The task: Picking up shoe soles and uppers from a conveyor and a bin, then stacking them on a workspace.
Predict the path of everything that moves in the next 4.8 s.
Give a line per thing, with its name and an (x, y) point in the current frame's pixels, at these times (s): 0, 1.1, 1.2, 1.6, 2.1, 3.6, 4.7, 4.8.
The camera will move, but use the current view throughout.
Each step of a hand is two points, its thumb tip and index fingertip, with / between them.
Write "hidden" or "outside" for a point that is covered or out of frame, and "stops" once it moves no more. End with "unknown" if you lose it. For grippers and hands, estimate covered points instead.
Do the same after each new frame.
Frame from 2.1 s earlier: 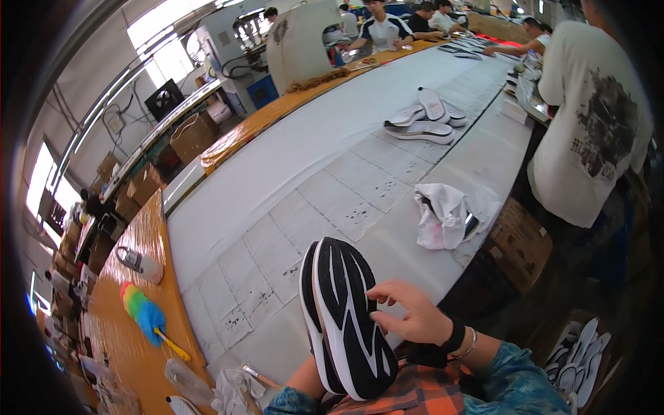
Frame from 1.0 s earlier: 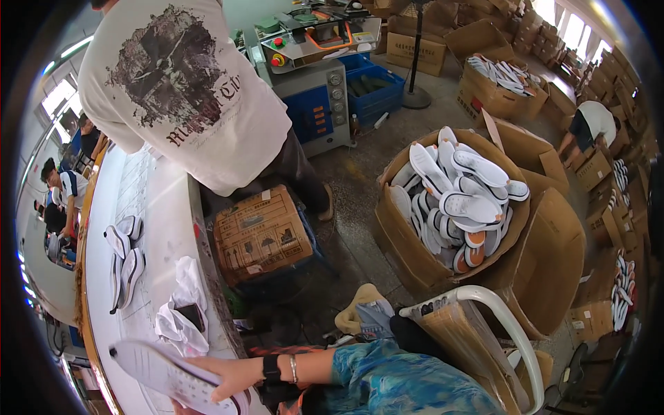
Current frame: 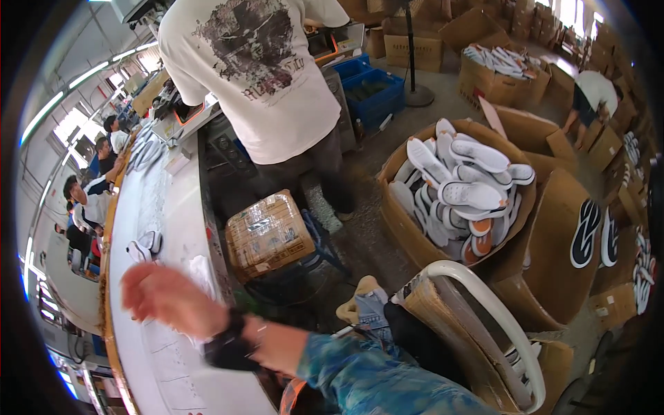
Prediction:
left hand: outside/(196, 408) outside outside outside outside outside stops
right hand: (163, 288)/(141, 289) (175, 360)/(176, 361) (169, 349)/(170, 350) (185, 364)/(189, 366) (184, 365)/(187, 363) (180, 372)/(181, 371) stops

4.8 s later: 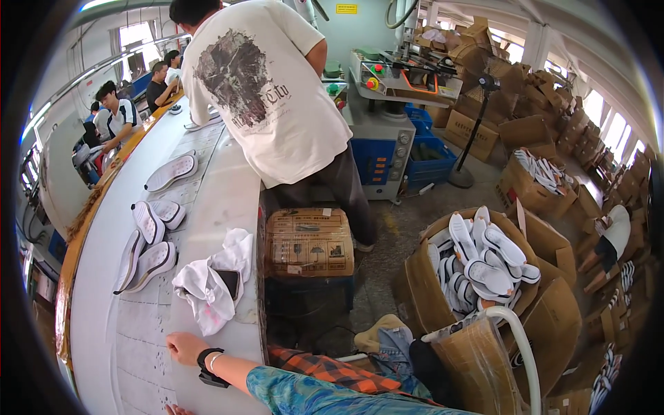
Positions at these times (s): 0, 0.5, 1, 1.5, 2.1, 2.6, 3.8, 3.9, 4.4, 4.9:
open brown cardboard box: (550, 332) (550, 332) (550, 332) (550, 332) (550, 333) (549, 335) (545, 321) (544, 325) (541, 317) (569, 318)
left hand: outside/(169, 406) outside/(169, 409) outside/(169, 407) (168, 410)/(167, 401) (171, 411)/(168, 401) (164, 413)/(162, 403) (153, 400)/(155, 403) (155, 400)/(159, 404) (163, 413)/(163, 413) (180, 413)/(177, 414)
right hand: (175, 349)/(175, 348) (175, 350)/(175, 349) (175, 349)/(176, 348) (211, 300)/(210, 300) (583, 111)/(576, 116) (556, 346)/(559, 344) (490, 360)/(496, 358) (488, 366)/(493, 361) (465, 361)/(462, 366) (478, 322)/(483, 319)

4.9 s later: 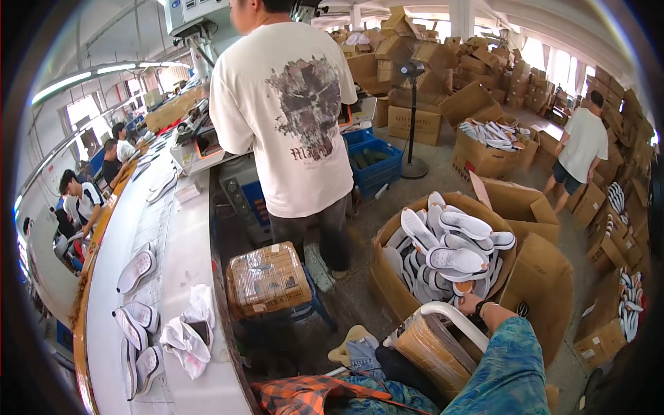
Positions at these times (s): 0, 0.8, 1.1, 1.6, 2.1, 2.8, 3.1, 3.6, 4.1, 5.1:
open brown cardboard box: (537, 290) (537, 290) (537, 290) (537, 290) (537, 290) (537, 290) (537, 290) (537, 290) (521, 284) (515, 283)
right hand: (456, 308)/(462, 302) (453, 292)/(454, 271) (460, 284)/(467, 255) (458, 288)/(457, 267) (459, 298)/(462, 285) (447, 332)/(450, 329) (447, 332)/(450, 330) (448, 327)/(452, 325) (496, 316)/(499, 317) (487, 311)/(490, 312)

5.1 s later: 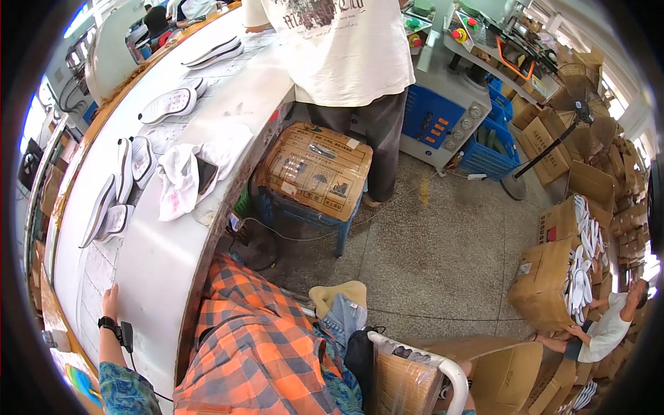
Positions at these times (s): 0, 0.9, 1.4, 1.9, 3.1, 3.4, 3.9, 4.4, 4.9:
open brown cardboard box: (493, 373) (395, 244) stops
white sole with black tread: (99, 211) (99, 211) (99, 211) (99, 211) (115, 231) (92, 253) (99, 289) (68, 315) (77, 313)
white sole with black tread: (112, 223) (112, 223) (112, 223) (112, 223) (113, 241) (81, 246) (91, 267) stops
white sole with black tread: (124, 170) (124, 170) (124, 170) (124, 170) (102, 183) (84, 204) (107, 229) (91, 234) (60, 286)
white sole with black tread: (143, 162) (143, 162) (143, 162) (143, 162) (114, 171) (94, 220) (116, 259) (105, 228) (105, 228)
left hand: (114, 284)/(115, 289) (117, 290)/(119, 292) (134, 295)/(127, 290) (88, 296)/(92, 288) (117, 230)/(126, 230) (98, 261)/(105, 248) (116, 303)/(123, 294) (84, 306)/(87, 306) (91, 296)/(105, 276)
right hand: (453, 364)/(454, 367) (473, 176)/(470, 173) (248, 231)/(260, 226) (134, 182)/(136, 182) (143, 191)/(143, 189) (132, 191)/(128, 200) (170, 250)/(164, 220) (146, 239)/(144, 228) (118, 300)/(110, 285)

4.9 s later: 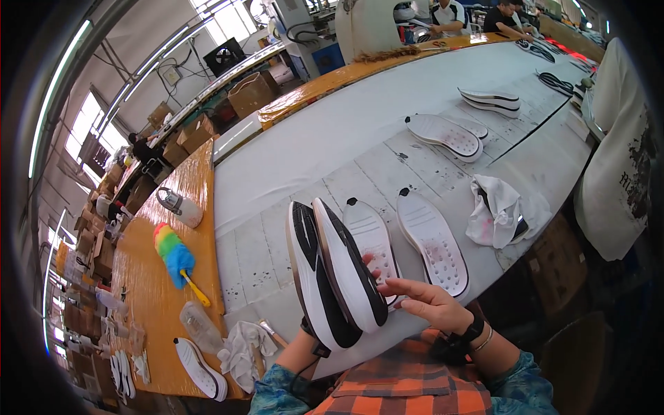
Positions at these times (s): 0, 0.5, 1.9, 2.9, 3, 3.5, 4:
white sole with black tread: (314, 278) (323, 225) (381, 226) hidden hidden hidden hidden
white sole with black tread: (373, 246) (373, 246) (373, 246) (373, 246) (373, 246) (366, 268) (407, 250)
white sole with black tread: (350, 265) (369, 274) (414, 234) hidden hidden hidden hidden
left hand: (331, 262)/(360, 253) (357, 310)/(352, 273) (378, 281)/(366, 231) (344, 292)/(342, 277) (353, 298)/(350, 284) (367, 296)/(379, 282) (422, 322)/(406, 267)
right hand: (405, 308)/(389, 282) (471, 254)/(458, 247) (432, 285)/(424, 255) (624, 297)/(626, 277) (632, 294)/(637, 279) (465, 281)/(453, 258) (463, 285)/(441, 275)

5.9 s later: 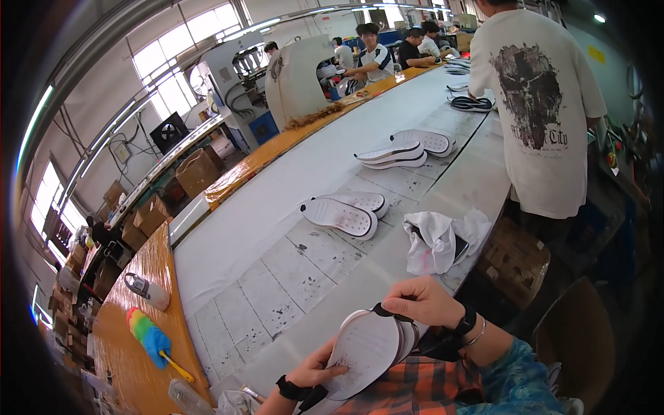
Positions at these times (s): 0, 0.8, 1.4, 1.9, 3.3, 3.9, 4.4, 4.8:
white sole with black tread: (363, 353) (296, 327) (291, 339) (352, 303) hidden hidden hidden hidden
white sole with black tread: (406, 338) (370, 325) (338, 312) (377, 286) hidden hidden hidden hidden
white sole with black tread: (339, 217) (339, 217) (339, 217) (339, 217) (339, 217) (325, 278) (320, 318) (277, 335)
white sole with black tread: (363, 203) (363, 203) (363, 203) (363, 203) (363, 203) (363, 203) (336, 243) (324, 376)
left hand: (347, 370)/(349, 338) (304, 320)/(334, 312) (304, 321)/(331, 309) (336, 341)/(323, 298) (332, 317)/(338, 305) (337, 315)/(347, 302) (345, 326)/(337, 319) (323, 336)/(317, 319)
right hand: (386, 307)/(387, 312) (369, 381)/(341, 341) (382, 360)/(364, 310) (400, 336)/(384, 313) (362, 235)/(368, 219) (381, 250)/(384, 255) (374, 240)/(374, 240) (371, 333)/(348, 314)

